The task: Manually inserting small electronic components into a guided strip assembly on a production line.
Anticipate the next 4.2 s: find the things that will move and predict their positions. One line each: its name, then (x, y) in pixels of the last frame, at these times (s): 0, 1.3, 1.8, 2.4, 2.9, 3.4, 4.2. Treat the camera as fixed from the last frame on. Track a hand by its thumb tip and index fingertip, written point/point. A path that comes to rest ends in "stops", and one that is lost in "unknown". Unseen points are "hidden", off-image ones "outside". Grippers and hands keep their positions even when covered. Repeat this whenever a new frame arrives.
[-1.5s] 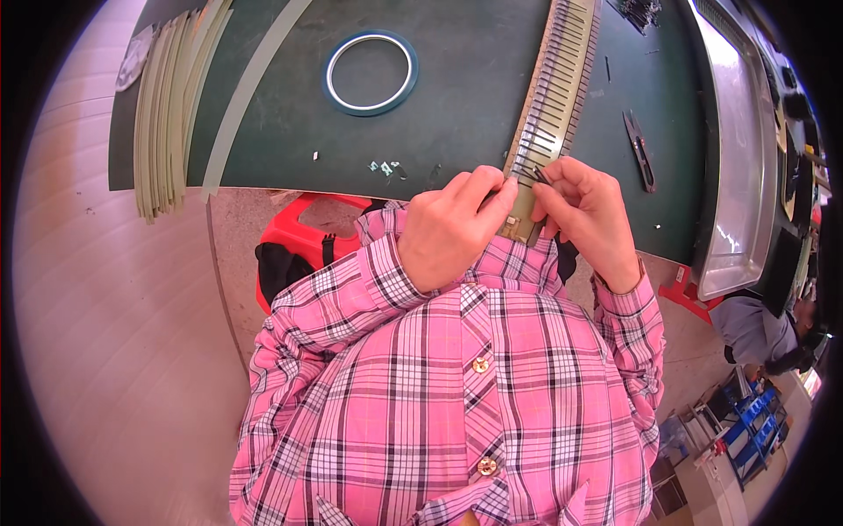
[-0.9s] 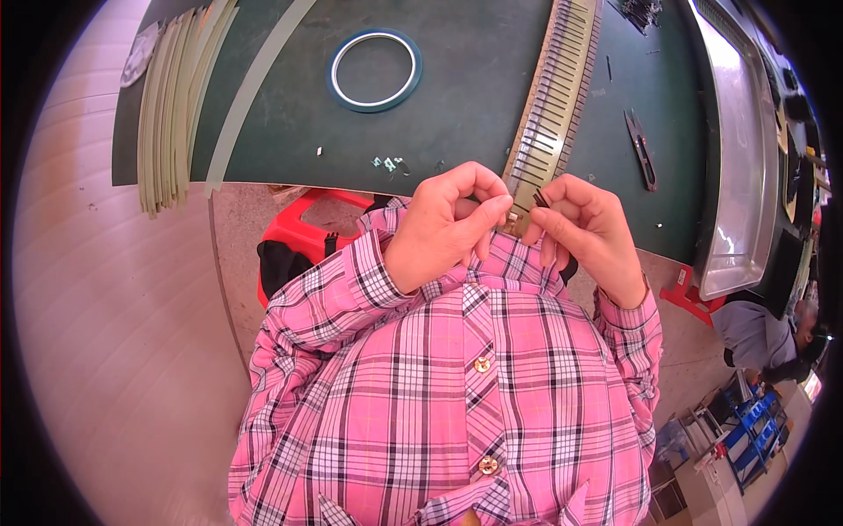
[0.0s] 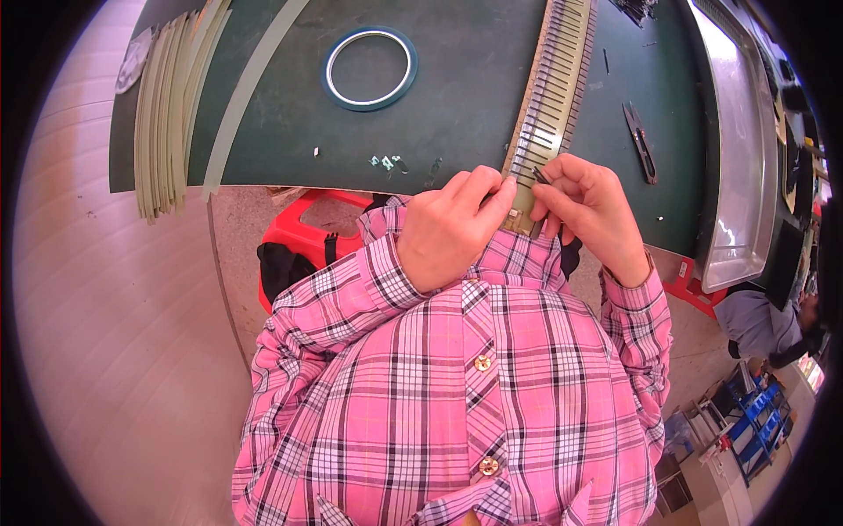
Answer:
small black wire-lead components: (540, 176) (527, 192) (519, 183) (520, 187) (513, 218) (522, 208) hidden
left hand: (491, 200)/(513, 182) (498, 199)/(497, 194) (480, 197)/(491, 177) (480, 204)/(502, 183) (496, 222)/(504, 208) (494, 202)/(496, 203) (593, 268)/(624, 302)
right hand: (541, 189)/(545, 188) (537, 201)/(534, 205) (533, 192)/(535, 194) (534, 192)/(535, 196) (526, 223)/(534, 224) (560, 199)/(559, 201) (691, 143)/(700, 143)

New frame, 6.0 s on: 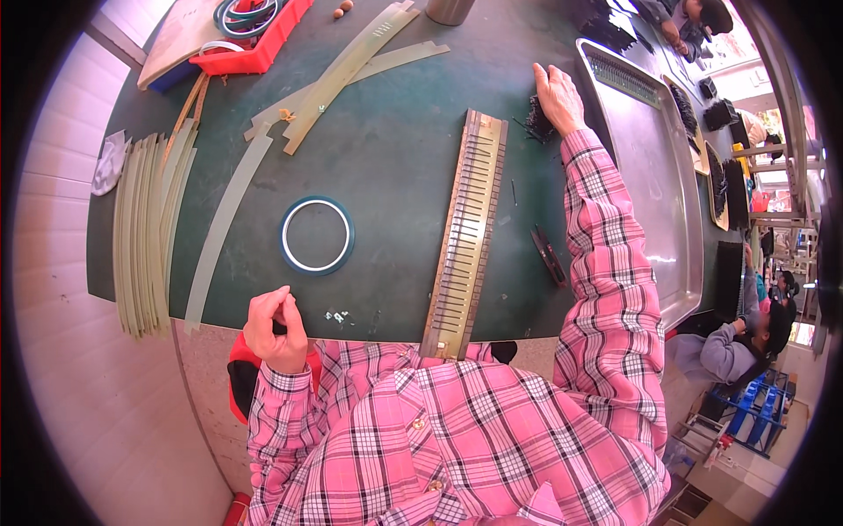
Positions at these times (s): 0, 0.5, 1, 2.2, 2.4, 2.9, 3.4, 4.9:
blue-green tape roll: (316, 234) (316, 234) (316, 234) (313, 243) (313, 238) (436, 305) (452, 301) (417, 433)
black thread snips: (548, 256) (548, 256) (548, 256) (543, 264) (542, 260) (559, 272) (539, 278) (519, 133)
pile of small black components: (539, 118) (554, 140) (544, 192) stops
left hand: (287, 294)/(283, 287) (308, 330)/(308, 324) (305, 373)/(306, 368) (362, 317)/(370, 303) (362, 313)/(369, 302) (382, 364)/(400, 359) (402, 398)/(412, 387) (429, 517)/(449, 470)
right hand: (534, 64)/(550, 67) (553, 92)/(565, 86) (546, 146)/(556, 130) (548, 330)/(551, 302) (557, 319)/(555, 298) (490, 369)/(480, 368) (422, 398)/(426, 385) (493, 186)/(498, 184)

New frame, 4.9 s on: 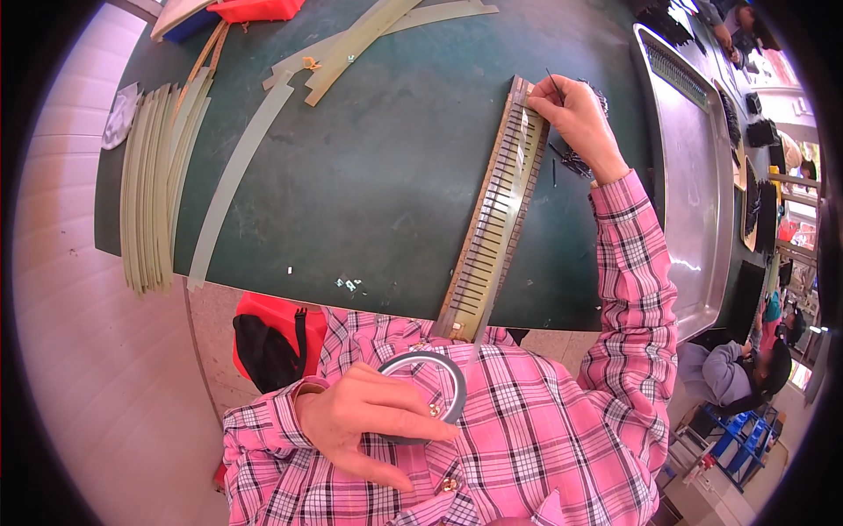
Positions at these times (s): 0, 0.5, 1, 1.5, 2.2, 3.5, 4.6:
blue-green tape roll: (420, 394) (468, 389) (517, 380) (468, 385) (480, 325) (448, 326) (401, 369)
right hand: (532, 98)/(537, 100) (540, 96)/(548, 96) (567, 91)/(575, 91) (581, 139)/(556, 98) (571, 137)/(546, 95) (553, 162)/(525, 116) (519, 226)/(491, 185)

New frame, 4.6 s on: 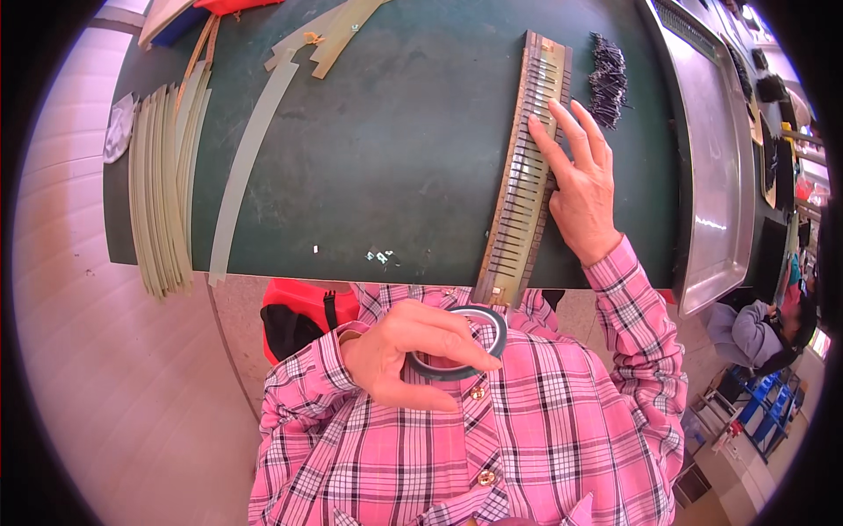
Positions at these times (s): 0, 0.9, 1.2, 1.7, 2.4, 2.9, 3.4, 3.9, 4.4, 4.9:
blue-green tape roll: (457, 342) (459, 321) (460, 314) (492, 300) (494, 288) (509, 280) (507, 272) (500, 272) (517, 265) (486, 311)
left hand: (450, 416)/(494, 358) (445, 349)/(483, 323) (443, 330)/(478, 315) (480, 311)/(509, 299) (479, 293)/(506, 287) (496, 279)/(519, 275) (497, 263)/(515, 260) (497, 244)/(510, 251) (513, 234)/(526, 244) (492, 274)/(506, 273)
right hand: (565, 169)/(531, 121) (549, 186)/(520, 142) (553, 197)/(518, 153) (565, 213)/(536, 174) (549, 224)/(528, 190) (553, 230)/(534, 198) (554, 244)/(535, 213) (551, 252)/(532, 227) (559, 254)/(542, 231) (538, 258)/(515, 237)

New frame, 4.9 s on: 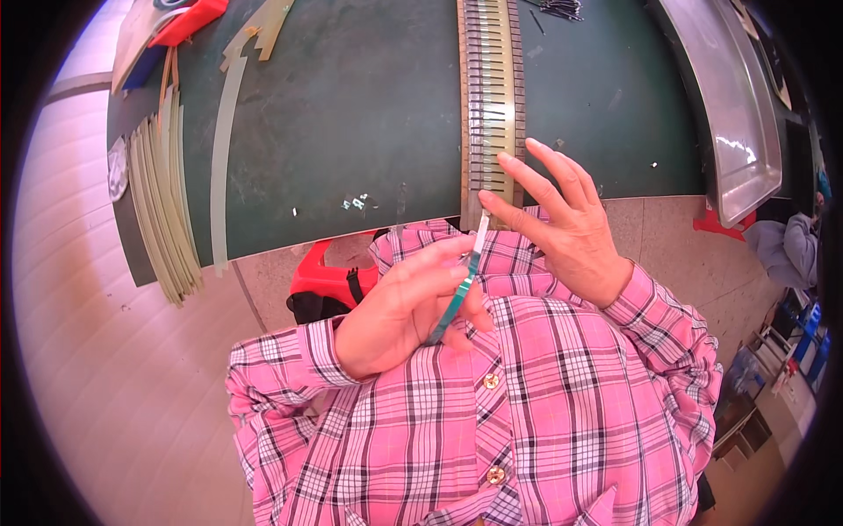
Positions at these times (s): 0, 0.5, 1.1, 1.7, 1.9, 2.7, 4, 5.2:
blue-green tape roll: (454, 300) (411, 284) (405, 289) (388, 334) (374, 349) (309, 414) (250, 267) (295, 22)
black thread snips: hidden (520, 155) (489, 228) (524, 257) (519, 290) outside hidden hidden
left hand: (453, 250)/(483, 245) (432, 231)/(450, 243) (430, 234)/(441, 250) (419, 277)/(431, 284) (402, 296)/(425, 295) outside/(353, 481) (219, 430)/(244, 347) (264, 79)/(314, 66)
right hand: (530, 222)/(491, 197) (509, 166)/(514, 129) (486, 239)/(464, 215) (461, 267)/(460, 244) (454, 271)/(458, 266) outside outside outside

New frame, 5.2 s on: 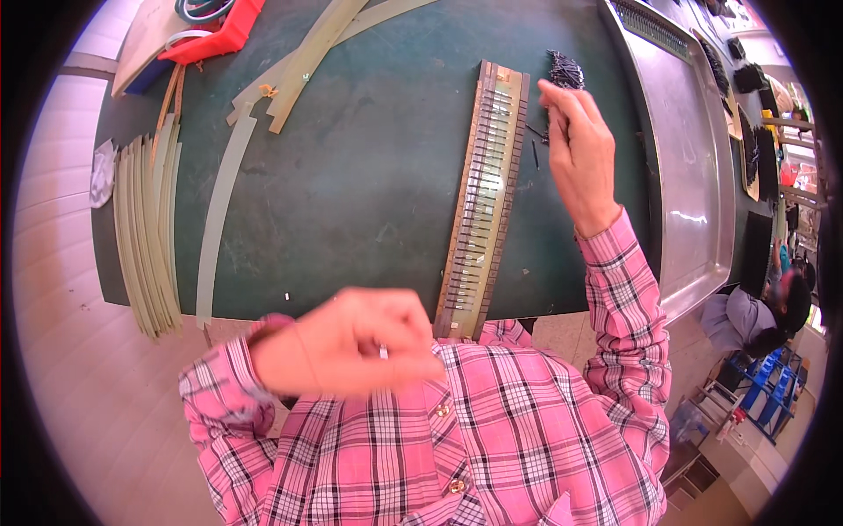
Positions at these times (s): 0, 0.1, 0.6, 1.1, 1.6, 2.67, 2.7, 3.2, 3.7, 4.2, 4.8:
blue-green tape roll: (413, 302) (417, 290) (473, 144) (460, 102) (440, 108) (417, 132) (417, 132) (437, 124) (444, 118) (432, 117) (433, 125)
left hand: (429, 373)/(443, 360) (445, 268)/(445, 267) (517, 81)/(510, 74) (513, 67)/(499, 58) (500, 72)/(482, 63) (477, 91)/(462, 72) (478, 91)/(462, 71) (493, 81)/(481, 63) (495, 76)/(479, 59) (482, 78)/(465, 63) (482, 85)/(465, 72)
right hand: (545, 124)/(537, 94) (550, 119)/(548, 100) (550, 103)/(554, 96) (539, 84)/(542, 76) (520, 87)/(523, 79) (490, 90)/(505, 87) (489, 91)/(506, 88) (508, 83)/(521, 75) (511, 79)/(528, 73) (522, 89)/(514, 69) (525, 127)/(491, 86)

